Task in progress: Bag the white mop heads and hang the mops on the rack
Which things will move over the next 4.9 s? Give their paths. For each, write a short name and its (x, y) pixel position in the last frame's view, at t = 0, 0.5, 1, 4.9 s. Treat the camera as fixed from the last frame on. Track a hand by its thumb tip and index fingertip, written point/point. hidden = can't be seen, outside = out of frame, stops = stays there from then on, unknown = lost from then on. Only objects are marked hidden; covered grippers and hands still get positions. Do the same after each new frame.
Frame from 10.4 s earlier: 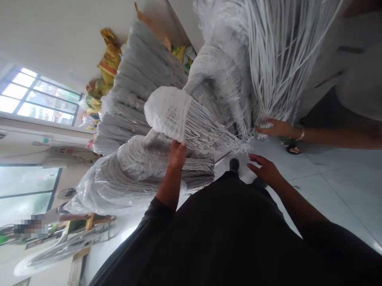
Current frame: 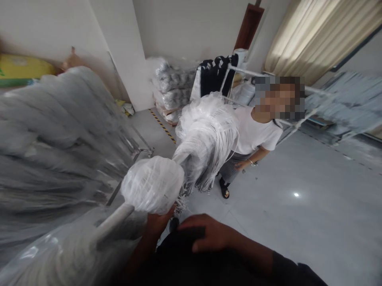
white cord bundle with plastic-wrapped top: (155, 187) (149, 190) (136, 188) (197, 273)
left hand: (173, 204)/(170, 202) (170, 211)/(164, 206) (169, 208)/(159, 206) outside/(198, 272)
right hand: (193, 256)/(179, 228) (191, 200)/(189, 196) (203, 234)/(201, 231) outside

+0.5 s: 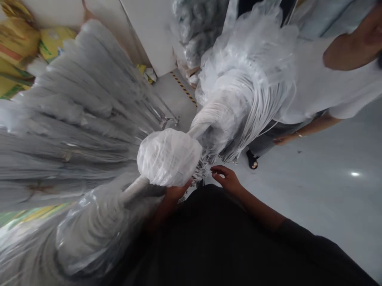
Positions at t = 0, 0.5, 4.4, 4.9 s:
white cord bundle with plastic-wrapped top: (172, 159) (161, 157) (216, 226) (182, 177)
left hand: (191, 180)/(186, 175) (189, 179)/(181, 175) (210, 235)/(217, 225) (238, 272)/(240, 273)
right hand: (213, 174)/(211, 169) (225, 200)/(223, 197) outside unknown

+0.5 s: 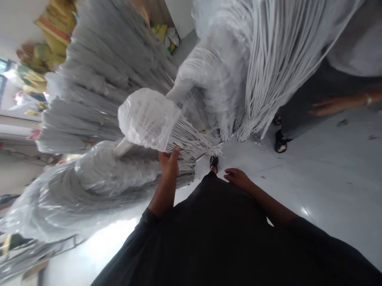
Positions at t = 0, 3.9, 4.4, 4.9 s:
white cord bundle with plastic-wrapped top: (164, 126) (211, 195) (174, 144) (174, 144)
left hand: (178, 146)/(175, 142) (203, 199)/(213, 195) (223, 233)/(225, 235) (192, 249)/(191, 248)
right hand: (224, 175)/(224, 172) (244, 251)/(246, 254) unknown

